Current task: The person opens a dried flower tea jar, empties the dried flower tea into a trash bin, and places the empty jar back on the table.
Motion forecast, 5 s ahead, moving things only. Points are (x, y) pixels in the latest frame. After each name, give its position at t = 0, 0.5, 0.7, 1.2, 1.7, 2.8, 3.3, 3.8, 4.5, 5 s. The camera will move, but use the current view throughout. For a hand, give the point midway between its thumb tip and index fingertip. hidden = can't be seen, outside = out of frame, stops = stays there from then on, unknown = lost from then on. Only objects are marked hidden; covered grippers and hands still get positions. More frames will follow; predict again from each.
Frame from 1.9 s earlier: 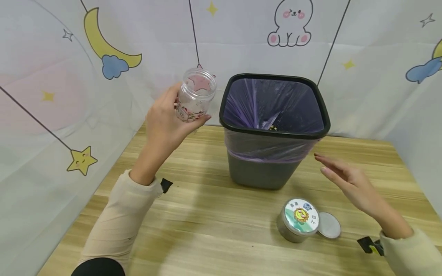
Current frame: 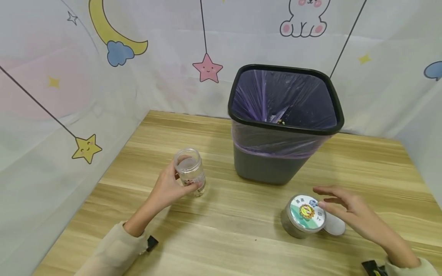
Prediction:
wide clear plastic flower tea jar: (299, 221) (299, 221) (299, 221) (299, 221) (299, 221) (299, 221) (299, 221) (299, 221) (298, 220) (295, 211)
left hand: (194, 170) (190, 170) (181, 174) (179, 204) (216, 215) (283, 205) (287, 211) (292, 213) (295, 214) (293, 209)

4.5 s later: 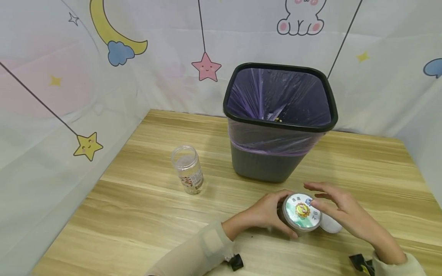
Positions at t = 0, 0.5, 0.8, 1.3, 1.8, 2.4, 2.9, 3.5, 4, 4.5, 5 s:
wide clear plastic flower tea jar: (294, 218) (291, 209) (287, 201) (279, 191) (269, 186) (264, 184) (263, 186) (261, 189) (262, 184) (258, 186) (257, 182)
round lid with green and white sun label: (303, 211) (301, 204) (297, 199) (292, 190) (285, 186) (279, 185) (278, 187) (277, 191) (276, 186) (272, 187) (271, 183)
left hand: (291, 212) (289, 207) (286, 202) (279, 192) (269, 186) (265, 184) (264, 186) (263, 188) (261, 183) (258, 185) (256, 182)
right hand: (303, 191) (301, 191) (297, 191) (281, 191) (269, 182) (264, 183) (263, 186) (263, 197) (260, 182) (261, 192) (260, 180)

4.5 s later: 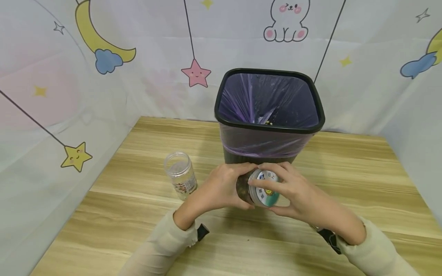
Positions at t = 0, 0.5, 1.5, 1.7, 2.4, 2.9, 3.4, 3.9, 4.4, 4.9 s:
round lid with green and white sun label: (266, 189) (265, 184) (265, 188) (265, 188) (265, 189) (266, 188) (265, 190) (265, 189) (265, 190) (276, 185)
right hand: (255, 194) (254, 183) (252, 189) (252, 186) (251, 191) (252, 186) (253, 196) (251, 186) (257, 196) (267, 188)

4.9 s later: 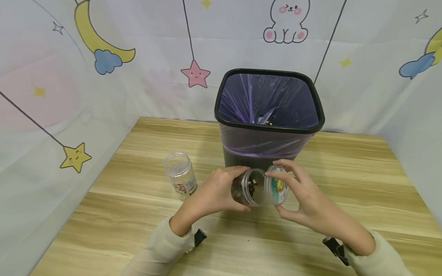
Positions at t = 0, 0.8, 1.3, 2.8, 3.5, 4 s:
wide clear plastic flower tea jar: (249, 188) (247, 186) (247, 185) (235, 170) (228, 160) (222, 150)
round lid with green and white sun label: (277, 186) (292, 205) (289, 215) stops
left hand: (247, 189) (243, 188) (243, 187) (235, 174) (229, 163) (222, 153)
right hand: (267, 189) (277, 201) (276, 213) (292, 172) (312, 111) (308, 104)

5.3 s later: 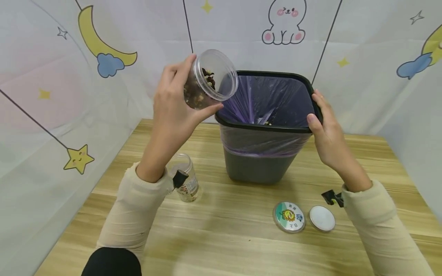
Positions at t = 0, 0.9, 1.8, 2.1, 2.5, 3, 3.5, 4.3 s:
wide clear plastic flower tea jar: (209, 81) (225, 72) (235, 76) (235, 77) (235, 78) (236, 80) stops
left hand: (206, 84) (224, 74) (231, 74) (230, 71) (230, 70) (230, 65) (226, 67) (225, 70)

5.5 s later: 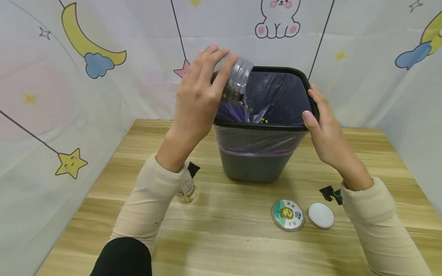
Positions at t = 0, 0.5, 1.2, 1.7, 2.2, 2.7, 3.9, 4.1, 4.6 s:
wide clear plastic flower tea jar: (227, 77) (225, 75) (224, 72) (224, 67) (228, 68) (230, 66) (233, 72) (232, 73) (228, 78)
left hand: (221, 63) (220, 62) (219, 61) (220, 57) (224, 58) (227, 58) (231, 62) (229, 63) (225, 75)

